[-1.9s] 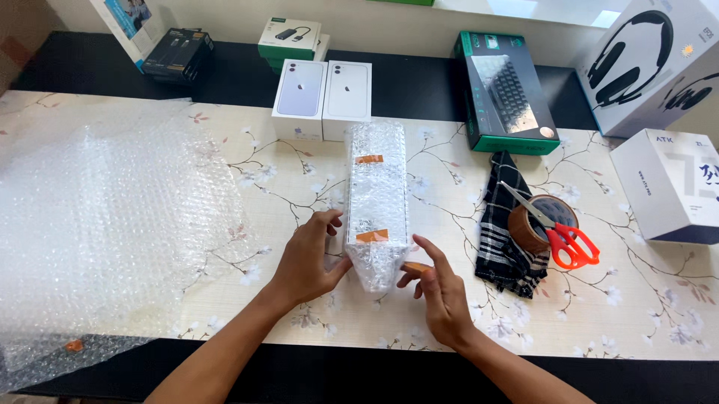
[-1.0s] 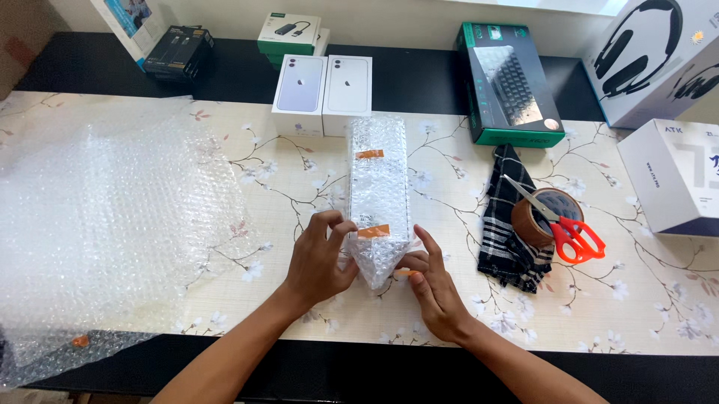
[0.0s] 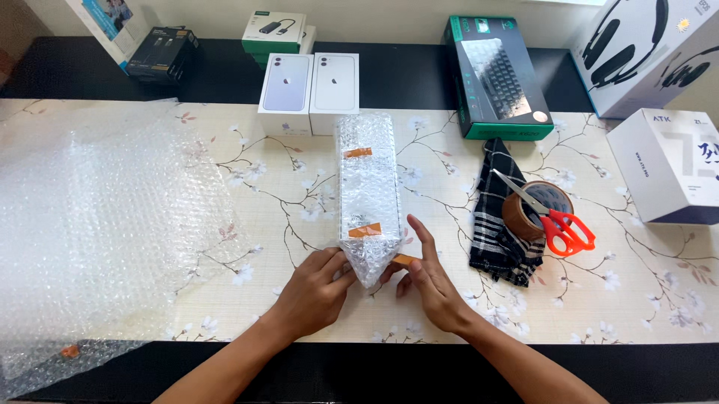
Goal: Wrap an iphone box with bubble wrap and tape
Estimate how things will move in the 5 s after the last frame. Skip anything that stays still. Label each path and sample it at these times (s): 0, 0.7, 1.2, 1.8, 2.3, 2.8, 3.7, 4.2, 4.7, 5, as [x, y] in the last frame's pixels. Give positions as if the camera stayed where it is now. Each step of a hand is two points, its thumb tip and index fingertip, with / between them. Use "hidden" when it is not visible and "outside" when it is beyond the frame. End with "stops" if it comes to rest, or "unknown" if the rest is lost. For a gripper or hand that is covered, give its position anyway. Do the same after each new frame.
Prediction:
strip of brown tape: [403, 260] [399, 257] [438, 225] [431, 228] [430, 226] [429, 228] [390, 269] [420, 253] [401, 267] [423, 275]
left hand: [344, 278]/[358, 270] [349, 282]/[368, 272] [343, 281]/[365, 271] [369, 297]/[363, 274] [357, 272]/[355, 270] [361, 279]/[365, 277] [350, 252]/[352, 209] [352, 247]/[358, 206] [349, 246]/[372, 228] [350, 261]/[342, 212]
right hand: [412, 262]/[413, 216] [413, 258]/[414, 213] [446, 232]/[433, 206] [440, 234]/[427, 209] [443, 234]/[430, 207] [442, 238]/[428, 211] [404, 268]/[398, 227] [435, 260]/[426, 242] [414, 281]/[406, 278] [427, 280]/[409, 274]

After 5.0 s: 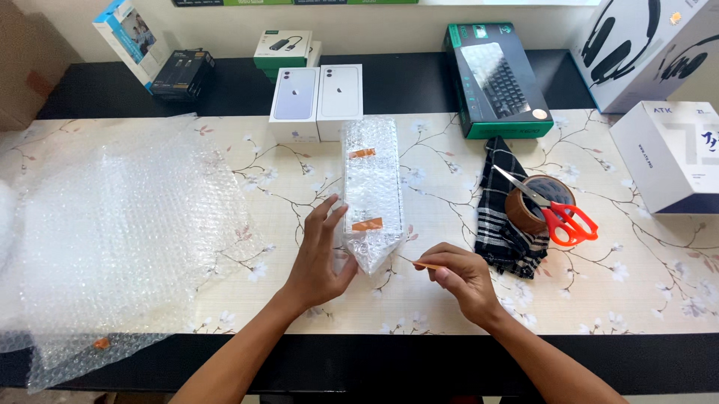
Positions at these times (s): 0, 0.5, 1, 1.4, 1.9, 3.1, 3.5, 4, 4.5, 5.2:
strip of brown tape: [426, 265] [390, 302] [390, 296] [398, 271] hidden hidden [385, 268] [392, 276] [386, 267] [377, 253]
left hand: [357, 255]/[347, 208] [382, 302]/[382, 299] [381, 298]/[376, 298] [345, 285]/[344, 275] [347, 277]/[359, 265] [354, 266]/[357, 266] [356, 270]/[357, 266] [358, 276]/[352, 276] [341, 284]/[336, 285] [354, 287]/[356, 275]
right hand: [430, 270]/[413, 265] [411, 311]/[408, 305] [402, 316]/[401, 276] [411, 276]/[407, 270] [390, 279]/[386, 258] [390, 258]/[388, 254] [393, 273]/[394, 271] [402, 283]/[406, 276] [391, 304]/[393, 291] [398, 273]/[386, 251]

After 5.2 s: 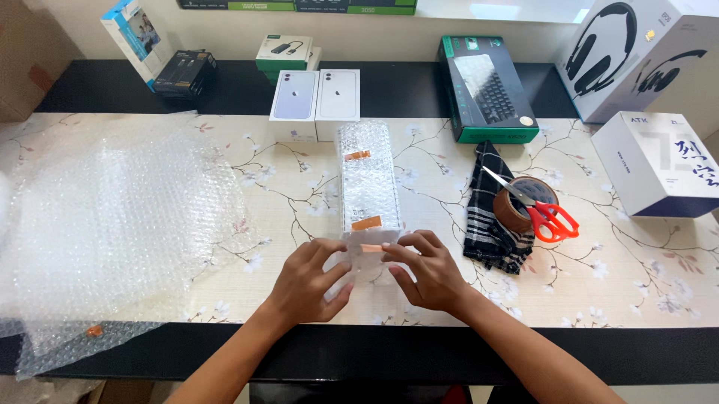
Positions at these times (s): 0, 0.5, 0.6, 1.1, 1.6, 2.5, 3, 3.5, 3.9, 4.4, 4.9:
strip of brown tape: [372, 247] [360, 199] [365, 196] [368, 189] [391, 185] [417, 252] [426, 191] [427, 185] [425, 191] [407, 179] [400, 179]
left hand: [349, 280]/[351, 269] [353, 251]/[345, 219] [355, 251]/[347, 220] [369, 245]/[357, 228] [369, 242]/[355, 227] [372, 244]/[357, 227] [372, 243]/[357, 226] [374, 243]/[358, 227] [373, 243]/[358, 227] [361, 241]/[356, 225] [343, 256]/[358, 255]
right hand: [392, 266]/[380, 245] [377, 243]/[373, 200] [376, 241]/[374, 200] [371, 242]/[378, 194] [387, 252]/[405, 186] [420, 271]/[425, 245] [395, 258]/[433, 194] [395, 254]/[431, 196] [392, 258]/[424, 202] [382, 244]/[413, 187] [376, 245]/[409, 186]

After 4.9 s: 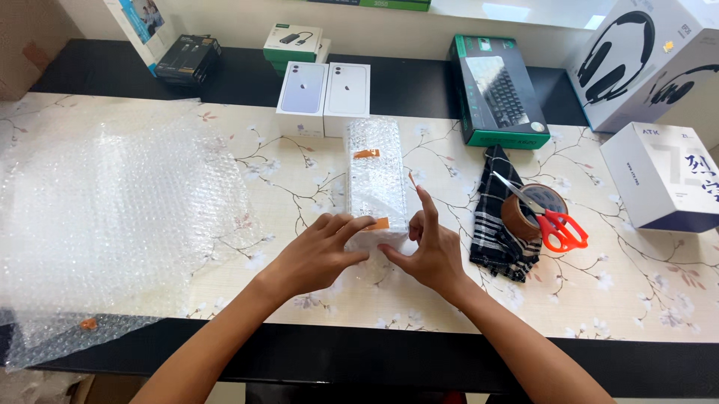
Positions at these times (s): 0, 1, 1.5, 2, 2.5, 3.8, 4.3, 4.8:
strip of brown tape: [412, 180] [413, 190] [406, 187] [364, 265] [377, 241] hidden hidden hidden
left hand: [351, 255]/[366, 255] [378, 243]/[378, 236] [379, 244]/[378, 235] [380, 243]/[376, 234] [362, 260]/[363, 246] [372, 238]/[375, 229] stops
right hand: [385, 245]/[422, 187] [386, 255]/[421, 194] [385, 243]/[418, 194] [378, 273]/[366, 260] [379, 263]/[374, 236] [386, 248]/[390, 241] [381, 244]/[376, 230] [378, 232]/[377, 227]

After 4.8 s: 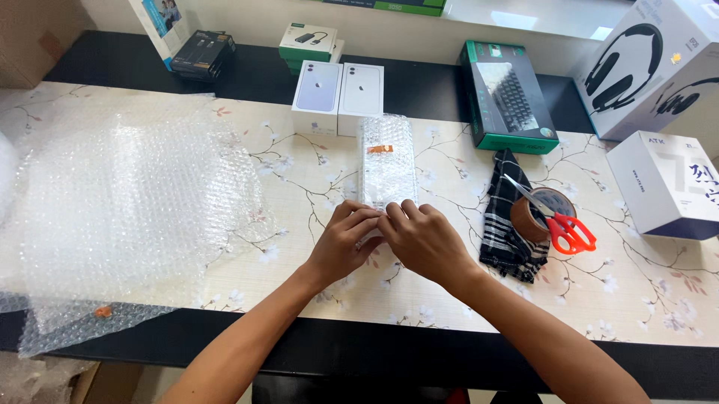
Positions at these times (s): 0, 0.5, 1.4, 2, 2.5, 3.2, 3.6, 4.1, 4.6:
bubble-wrapped iPhone box: [388, 177] [387, 176] [387, 175] [389, 174] [393, 179] [400, 199] [395, 191] [392, 196] [378, 202]
strip of brown tape: hidden hidden [392, 229] [394, 229] [396, 229] [399, 228] [363, 230] [345, 223] [341, 164]
left hand: [386, 238]/[388, 223] [392, 237]/[392, 221] [391, 239]/[387, 220] [392, 238]/[396, 225] [376, 223]/[370, 189] [369, 227]/[367, 188] [336, 238]/[351, 186] [344, 232]/[342, 189] [348, 216]/[318, 167]
right hand: [395, 230]/[393, 225] [397, 232]/[398, 224] [395, 219]/[391, 206] [392, 213]/[393, 203] [425, 197]/[422, 185] [433, 195]/[430, 195] [437, 191]/[457, 179] [440, 182]/[461, 162] [418, 218]/[432, 206]

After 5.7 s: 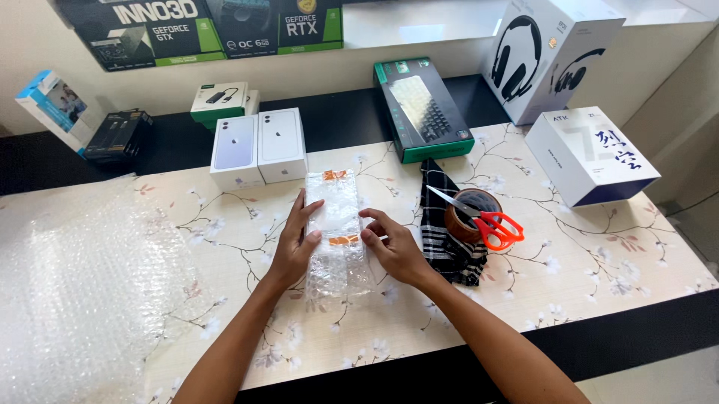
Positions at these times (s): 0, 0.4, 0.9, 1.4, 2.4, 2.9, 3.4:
roll of brown tape: [473, 215] [473, 215] [473, 211] [449, 215] [273, 232] [266, 227] [275, 235]
red-handled scissors: [481, 219] [481, 219] [478, 213] [476, 227] [326, 224] [318, 234] [295, 251]
left hand: [320, 232]/[324, 201] [319, 227]/[329, 204] [462, 264]/[463, 237] [451, 242]/[409, 191] [297, 260]/[255, 212] [294, 255]/[253, 213] [277, 237]/[274, 227]
right hand: [362, 229]/[360, 212] [363, 240]/[366, 218] [450, 230]/[482, 206] [435, 239]/[453, 211] [295, 235]/[290, 210] [293, 224]/[290, 218] [291, 231]/[289, 234]

